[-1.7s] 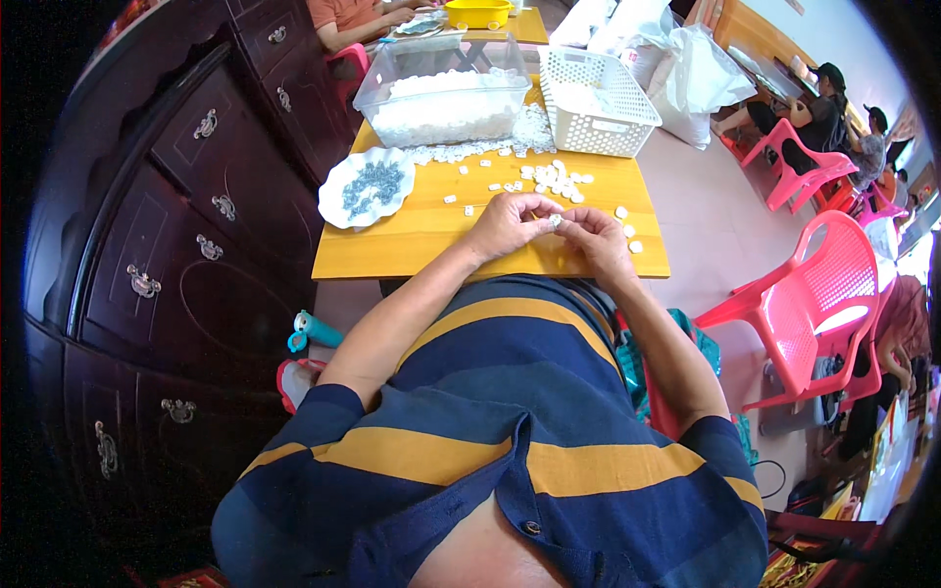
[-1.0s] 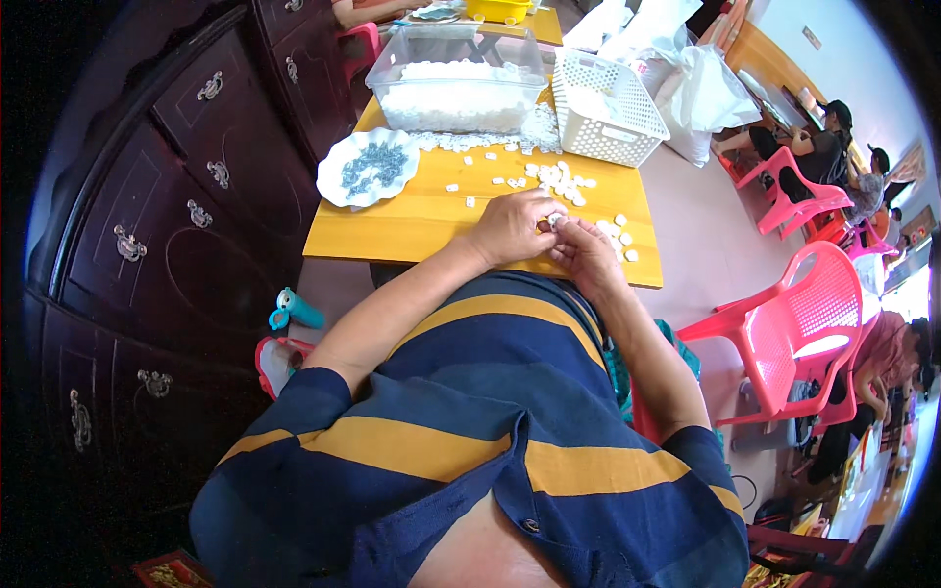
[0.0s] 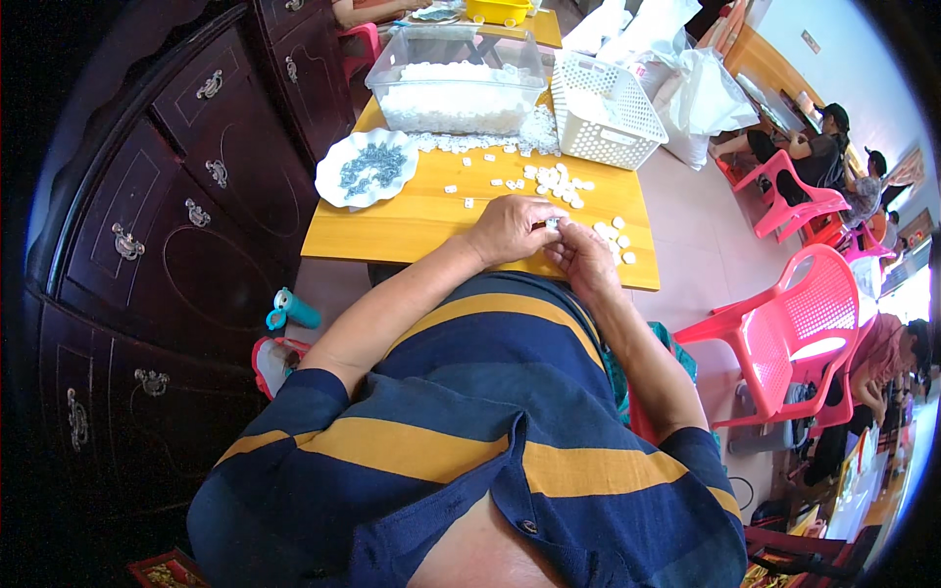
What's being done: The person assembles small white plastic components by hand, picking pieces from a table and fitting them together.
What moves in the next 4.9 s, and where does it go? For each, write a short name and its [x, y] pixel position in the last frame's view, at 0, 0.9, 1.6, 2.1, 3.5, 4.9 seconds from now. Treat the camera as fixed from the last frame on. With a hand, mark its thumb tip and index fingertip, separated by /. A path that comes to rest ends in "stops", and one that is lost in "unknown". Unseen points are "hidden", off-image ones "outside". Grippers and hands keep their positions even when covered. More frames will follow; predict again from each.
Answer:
round white plastic button assembly: [553, 225] [582, 216] [610, 230] hidden hidden hidden
left hand: [558, 234]/[562, 218] [556, 237]/[563, 222] [520, 193]/[527, 190] [510, 190]/[513, 187] [511, 190]/[513, 191] [517, 177]/[515, 175]
right hand: [564, 222]/[554, 226] [591, 211]/[582, 219] [610, 233]/[613, 236] [566, 235]/[569, 232] [548, 190]/[549, 190] [527, 174]/[529, 186]

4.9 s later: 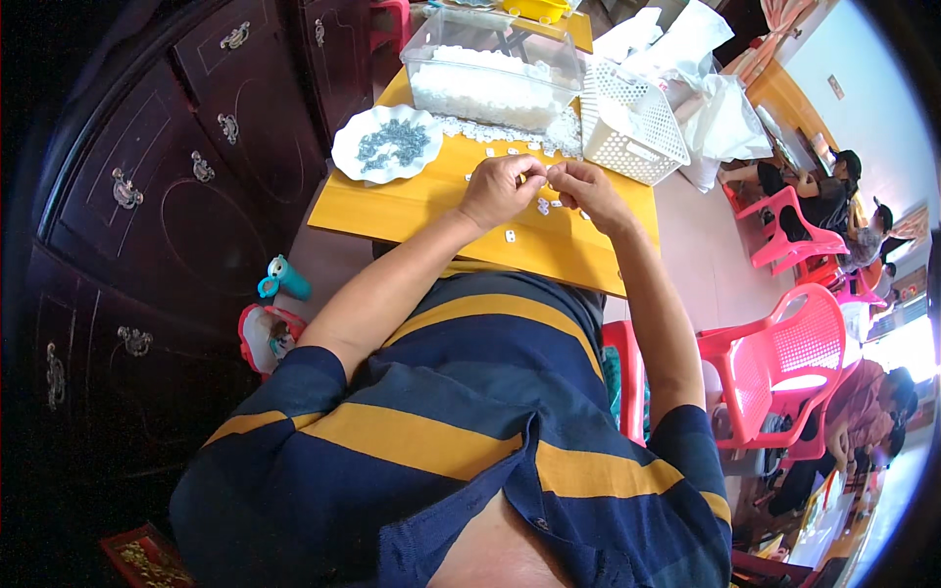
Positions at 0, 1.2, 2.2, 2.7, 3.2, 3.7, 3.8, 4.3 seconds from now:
left hand: [542, 177]/[541, 174] [522, 170]/[520, 171] [534, 182]/[531, 181] [539, 185]/[537, 184] [540, 192]/[539, 189] [540, 199]/[539, 196] stops
right hand: [552, 174]/[551, 187] [548, 206]/[554, 207] stops

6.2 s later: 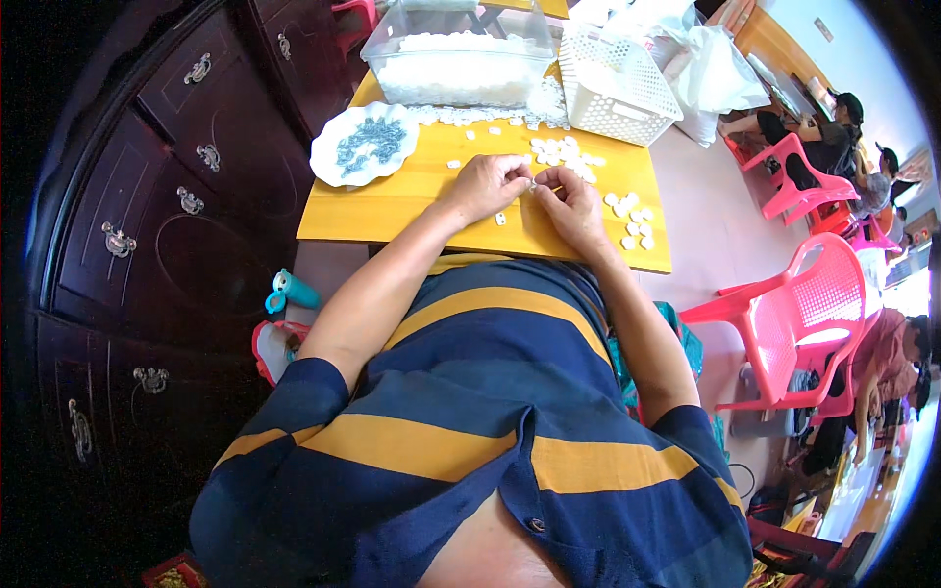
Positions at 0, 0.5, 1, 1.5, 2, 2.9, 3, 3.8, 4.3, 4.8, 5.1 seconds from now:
small white plastic insert: [532, 184] [531, 184] [531, 186] [530, 185] [531, 186] [531, 184] [531, 184] [532, 183] [534, 186] [561, 177] [560, 180]
right hand: [538, 191]/[540, 186] [538, 190]/[540, 184] [538, 190]/[541, 184] [538, 190]/[540, 185] [539, 190]/[540, 184] [539, 189]/[541, 185] [539, 189]/[541, 184] [538, 189]/[540, 183] [539, 191]/[541, 187] [564, 179]/[566, 174] [563, 182]/[565, 176]

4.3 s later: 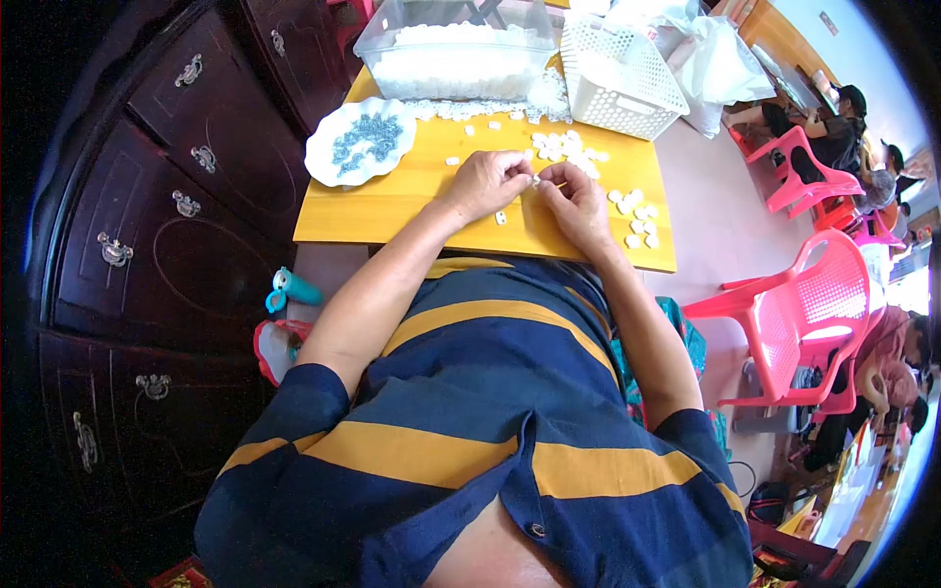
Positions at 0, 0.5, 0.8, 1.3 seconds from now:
small white plastic insert: [537, 181] [565, 171] [563, 175] [547, 197]
right hand: [542, 186]/[544, 182] [567, 174]/[570, 168] [566, 177]/[568, 171] [553, 200]/[557, 196]

